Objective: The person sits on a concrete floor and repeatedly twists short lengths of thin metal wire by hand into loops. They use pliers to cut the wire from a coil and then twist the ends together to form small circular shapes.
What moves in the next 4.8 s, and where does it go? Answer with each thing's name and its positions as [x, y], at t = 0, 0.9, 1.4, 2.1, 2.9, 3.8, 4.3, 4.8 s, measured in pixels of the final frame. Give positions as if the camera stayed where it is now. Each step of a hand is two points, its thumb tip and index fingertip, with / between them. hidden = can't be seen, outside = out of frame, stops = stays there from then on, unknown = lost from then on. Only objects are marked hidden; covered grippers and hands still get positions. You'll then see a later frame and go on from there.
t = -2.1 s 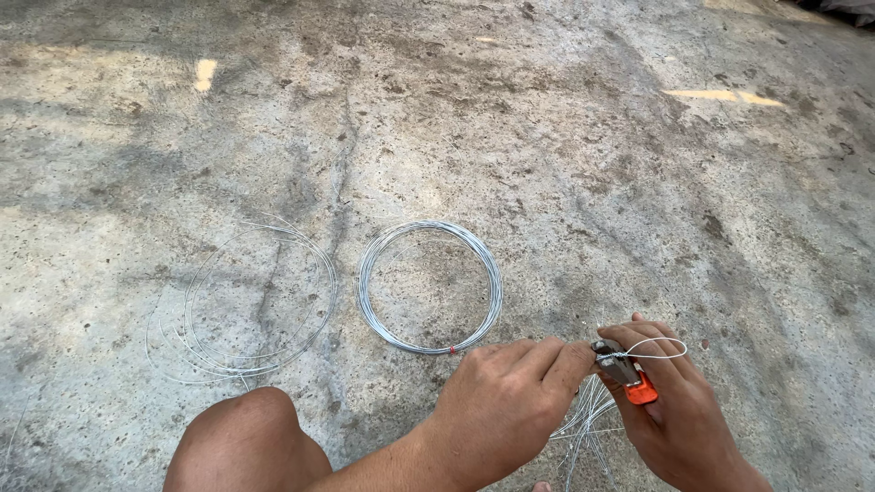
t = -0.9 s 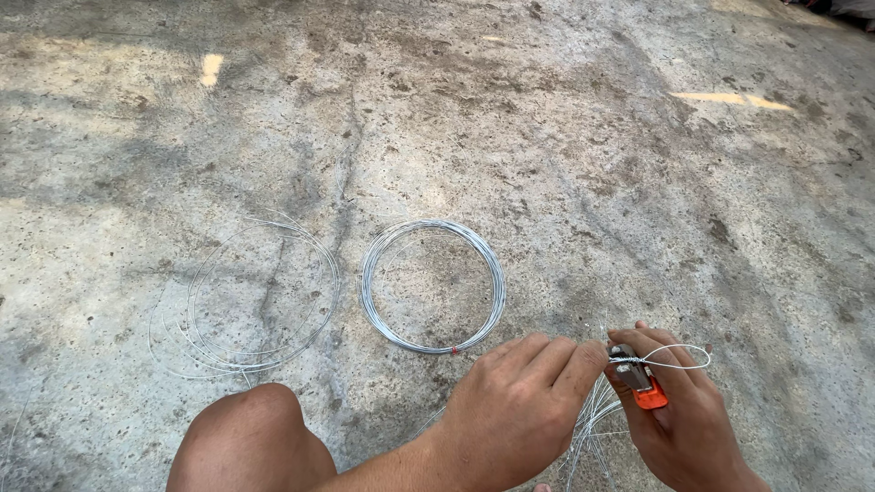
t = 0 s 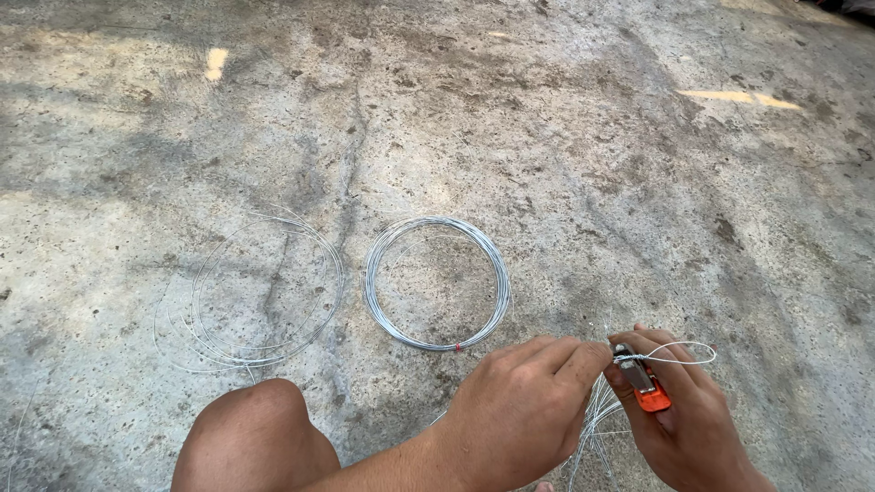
orange-handled pliers: [647, 391] [644, 391] [643, 391] [642, 390] [642, 391] [676, 293] [723, 243] [658, 245]
wire strands with twisted loop: [612, 358] [608, 356] [611, 360] [607, 356] [609, 355] [563, 269] [593, 263] [556, 267]
left hand: [587, 380]/[603, 352] [574, 379]/[597, 356] [582, 391]/[601, 366] [575, 376]/[590, 356] [579, 386]/[596, 364] [539, 298]/[537, 325] [529, 308]/[522, 334] [479, 330]/[474, 352]
right hand: [609, 379]/[618, 341] [609, 380]/[620, 347] [607, 379]/[620, 341] [607, 378]/[620, 337] [607, 379]/[622, 351] [644, 285]/[667, 296] [696, 242]/[707, 254] [637, 246]/[645, 254]

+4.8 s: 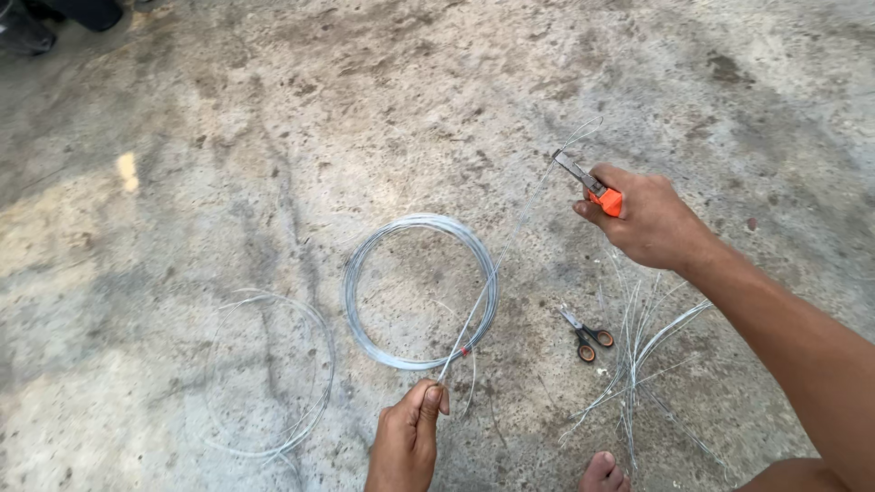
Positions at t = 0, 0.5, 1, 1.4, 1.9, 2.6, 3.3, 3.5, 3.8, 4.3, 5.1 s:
orange-handled pliers: [602, 197] [630, 178] [736, 155] [771, 22] outside hidden hidden [608, 101] [495, 355] [450, 463] outside
wire strands with twisted loop: [492, 280] [485, 293] [497, 295] [450, 247] [305, 245] [80, 357] [250, 354] outside outside outside [99, 418]
left hand: [435, 391]/[441, 414] [420, 423]/[429, 449] [435, 418]/[455, 438] [407, 394]/[427, 402] [96, 473]/[111, 355] [141, 418]/[224, 415] [293, 454]/[338, 437] [252, 480]/[305, 428] outside/[233, 456] outside/[268, 475] outside/[298, 477]
right hand: [575, 213]/[594, 210] [594, 196]/[614, 193] [673, 175]/[706, 160] [689, 71]/outside [670, 10]/outside unknown

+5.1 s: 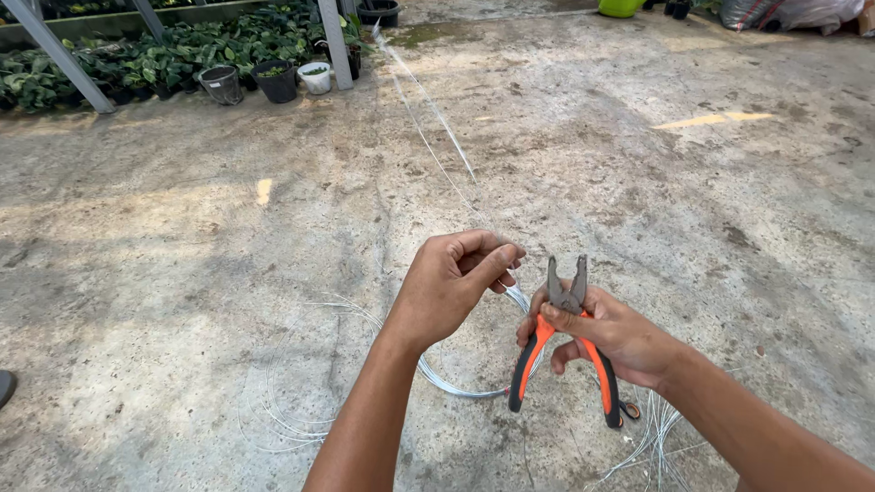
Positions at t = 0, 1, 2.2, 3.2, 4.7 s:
orange-handled pliers: [566, 328] [644, 312] [624, 303] [445, 447] [519, 392]
wire strands with twisted loop: [462, 191] [371, 286] [430, 356] [400, 406] [465, 422]
left hand: [513, 255]/[519, 259] [398, 355]/[351, 372] [448, 358]/[430, 379] [419, 405]/[398, 394] [442, 488]/[437, 488]
right hand: [545, 307]/[531, 315] [616, 277]/[606, 296] [599, 276]/[594, 288] [432, 410]/[412, 415] [498, 378]/[486, 393]

